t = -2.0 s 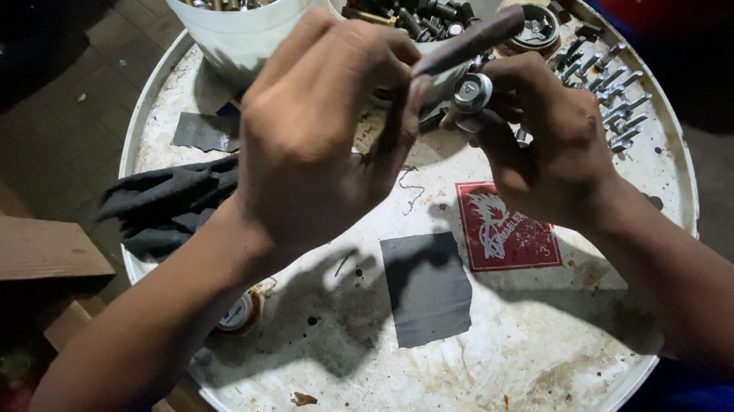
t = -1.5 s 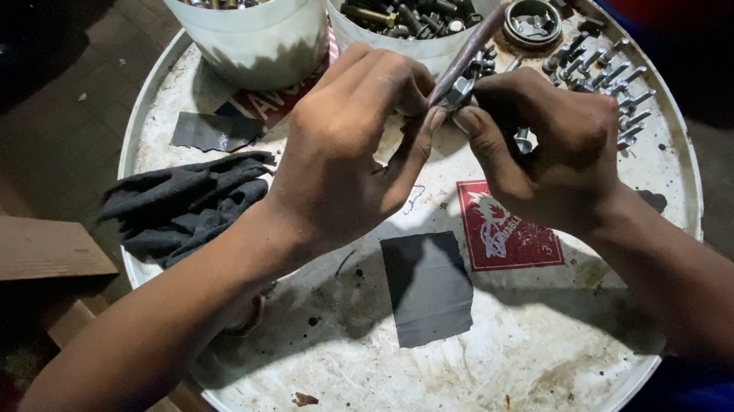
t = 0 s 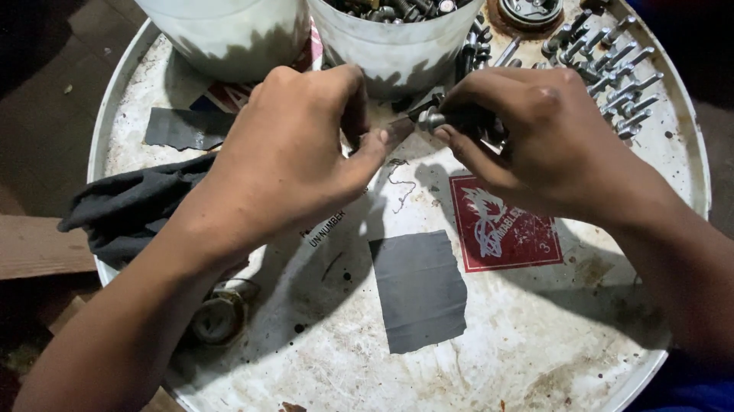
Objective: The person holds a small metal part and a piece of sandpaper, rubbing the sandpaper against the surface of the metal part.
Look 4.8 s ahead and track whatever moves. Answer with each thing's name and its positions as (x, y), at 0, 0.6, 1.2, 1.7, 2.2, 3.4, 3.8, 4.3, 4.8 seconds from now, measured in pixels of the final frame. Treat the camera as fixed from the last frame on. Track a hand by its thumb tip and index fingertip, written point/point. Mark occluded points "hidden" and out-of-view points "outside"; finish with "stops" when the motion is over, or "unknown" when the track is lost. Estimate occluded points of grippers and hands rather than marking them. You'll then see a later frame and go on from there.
silver flange bolt: (432, 119) (427, 143) (427, 128) (399, 164) (421, 132) (417, 137) (434, 122) (463, 97) (454, 105)
rolled reddish-brown sandpaper: (396, 132) (394, 162) (399, 160) hidden hidden hidden hidden (396, 149) (385, 148)
left hand: (380, 132)/(345, 136) (376, 177)/(369, 185) (362, 167)/(362, 180) (362, 176)/(364, 176) (364, 165)/(378, 177) (388, 168)/(405, 169) (385, 205)/(388, 181) (381, 188)/(374, 163) (437, 143)/(402, 92)
right hand: (444, 137)/(444, 113) (426, 162)/(418, 133) (424, 136)/(429, 132) (403, 172)/(400, 160) (420, 141)/(426, 131) (425, 152)/(422, 137) (414, 166)/(407, 148) (478, 90)/(466, 73) (473, 100)/(460, 85)

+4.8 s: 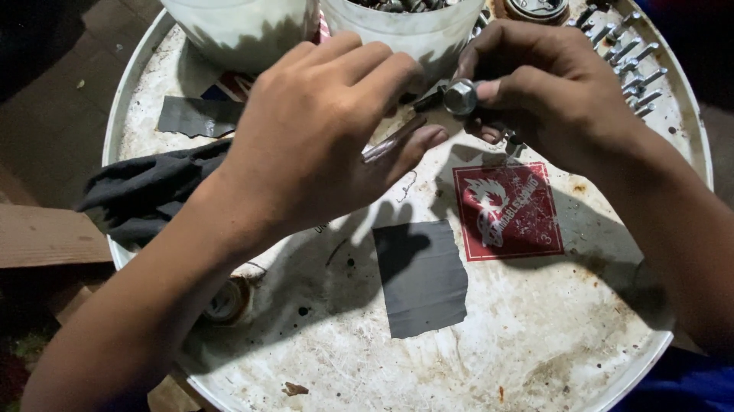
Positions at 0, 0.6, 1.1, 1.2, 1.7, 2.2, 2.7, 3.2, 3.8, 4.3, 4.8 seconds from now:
silver flange bolt: (461, 98) (441, 115) (416, 121) (413, 120) (400, 117) (422, 115) hidden hidden (416, 146) (423, 105) hidden
rolled reddish-brown sandpaper: (392, 138) (397, 148) (376, 148) stops
black cloth rag: (149, 197) (149, 197) (149, 197) (198, 206) (181, 167) (218, 138) (284, 194) (317, 184) (305, 164) (312, 189) (341, 164)
left hand: (443, 134)/(410, 84) (431, 133)/(407, 110) (249, 167)/(240, 119) (220, 152)/(219, 137) (384, 74)/(388, 60) (429, 105)/(430, 78) (415, 105)/(426, 64) (422, 99)/(415, 91) (342, 18)/(302, 55) (391, 64)/(367, 39) (414, 111)/(438, 63)
right hand: (479, 93)/(468, 79) (450, 120)/(448, 100) (432, 126)/(428, 108) (429, 125)/(424, 107) (413, 130)/(417, 111) (420, 134)/(429, 106) (441, 103)/(451, 77) (430, 120)/(441, 113) (443, 141)/(451, 152) (438, 117)/(460, 104) (452, 107)/(460, 86)

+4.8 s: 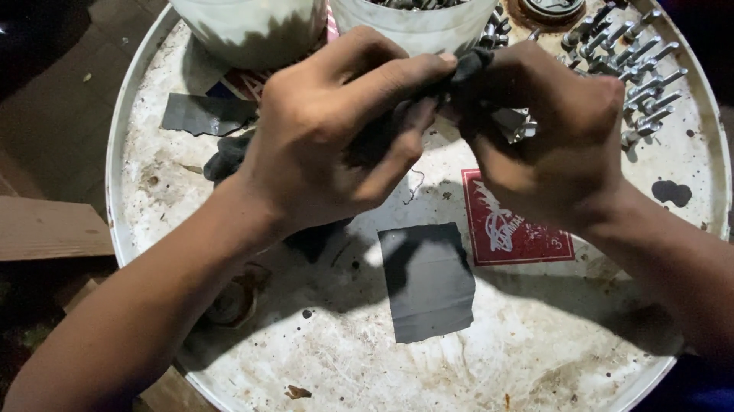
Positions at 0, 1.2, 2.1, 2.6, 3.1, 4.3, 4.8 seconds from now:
rolled reddish-brown sandpaper: (381, 148) (381, 148) (381, 148) (381, 148) (381, 148) (400, 131) (401, 130)
black cloth rag: (344, 166) (357, 175) (315, 152) (266, 124) (212, 95) stops
dark folded sandpaper strip: (483, 97) (483, 97) (483, 97) (483, 97) (483, 97) (483, 97) (476, 112)
left hand: (420, 110)/(445, 61) (432, 89)/(434, 63) (319, 10)/(308, 24) unknown
right hand: (458, 105)/(468, 84) (456, 103)/(454, 112) (422, 162)/(426, 168) unknown

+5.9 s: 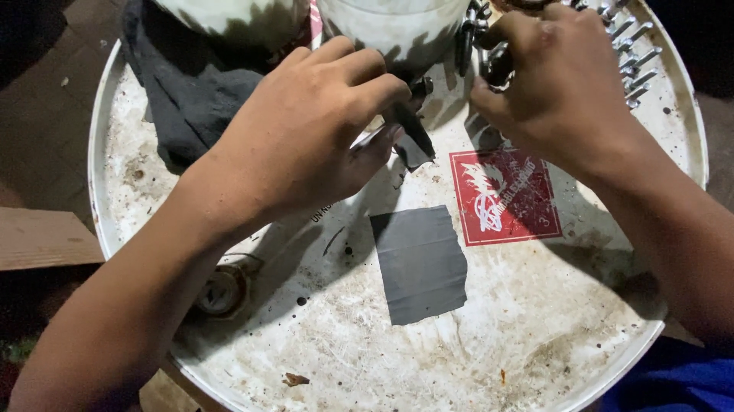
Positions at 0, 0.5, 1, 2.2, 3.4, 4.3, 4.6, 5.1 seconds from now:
rolled reddish-brown sandpaper: (373, 137) (370, 138) (368, 138) (367, 142) (377, 144) (353, 136) (367, 128) (409, 141)
long dark bolt: hidden (489, 40) (482, 85) (470, 93) (470, 93) (470, 93) (470, 93) hidden
small metal part: hidden (507, 99) (507, 99) (494, 116) hidden (441, 209) (470, 139) hidden
left hand: (396, 134)/(399, 101) (398, 128)/(396, 94) (405, 138)/(400, 107) (406, 145)/(403, 112) (386, 236)/(345, 201) (344, 150)/(330, 128) (350, 137)/(328, 116) (397, 139)/(413, 107)
right hand: (469, 79)/(495, 49) outside/(546, 8) (502, 38)/(503, 28) (515, 119)/(517, 104) (420, 294)/(437, 276) (447, 234)/(430, 220) (465, 161)/(475, 153) (461, 122)/(447, 100)

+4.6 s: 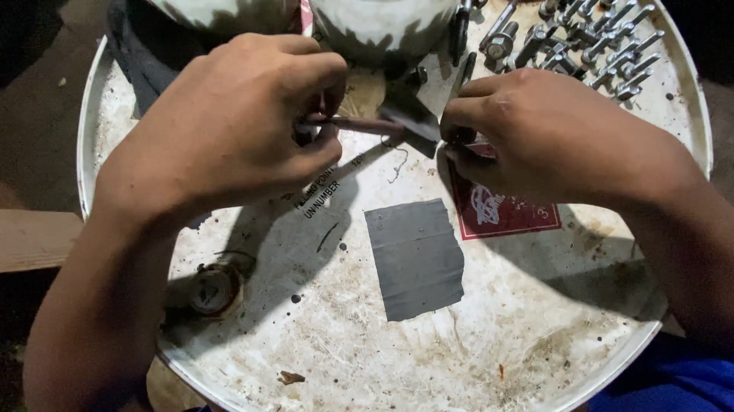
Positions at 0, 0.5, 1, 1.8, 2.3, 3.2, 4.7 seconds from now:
rolled reddish-brown sandpaper: (358, 125) (400, 137) (392, 125) (395, 125) (408, 121) (410, 113) (397, 222)
small metal part: (459, 135) hidden hidden (456, 120) hidden hidden (448, 148)
left hand: (334, 136)/(311, 115) (378, 138)/(392, 105) (380, 126)/(392, 114) (405, 147)/(388, 135) (387, 127)/(385, 112) (388, 114)/(385, 100) (403, 217)/(358, 225)
right hand: (455, 158)/(465, 149) (447, 119)/(432, 96) (417, 145)/(406, 130) (417, 140)/(430, 120) (431, 136)/(424, 108) (434, 132)/(444, 93) (424, 191)/(416, 130)

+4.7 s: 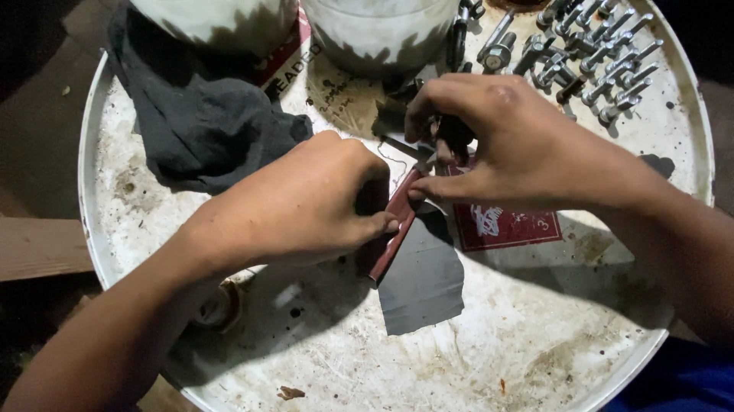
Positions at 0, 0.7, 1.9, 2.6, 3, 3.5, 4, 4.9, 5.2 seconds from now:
rolled reddish-brown sandpaper: (396, 224) (387, 241) (385, 238) (382, 226) (382, 233) (380, 228) (378, 227) (380, 222) (380, 229)
left hand: (401, 220)/(357, 228) (400, 232)/(417, 190) (389, 267)/(423, 189) (378, 267)/(423, 181) (385, 268)/(421, 186) (373, 262)/(418, 175) (368, 258)/(414, 176) (371, 272)/(420, 181) (377, 255)/(420, 186)
right hand: (422, 194)/(413, 135) (414, 229)/(383, 192) (418, 238)/(410, 226) (392, 258)/(382, 241) (416, 240)/(388, 216) (389, 252)/(389, 243) (392, 251)/(390, 244) (408, 239)/(404, 220) (403, 216)/(414, 204)

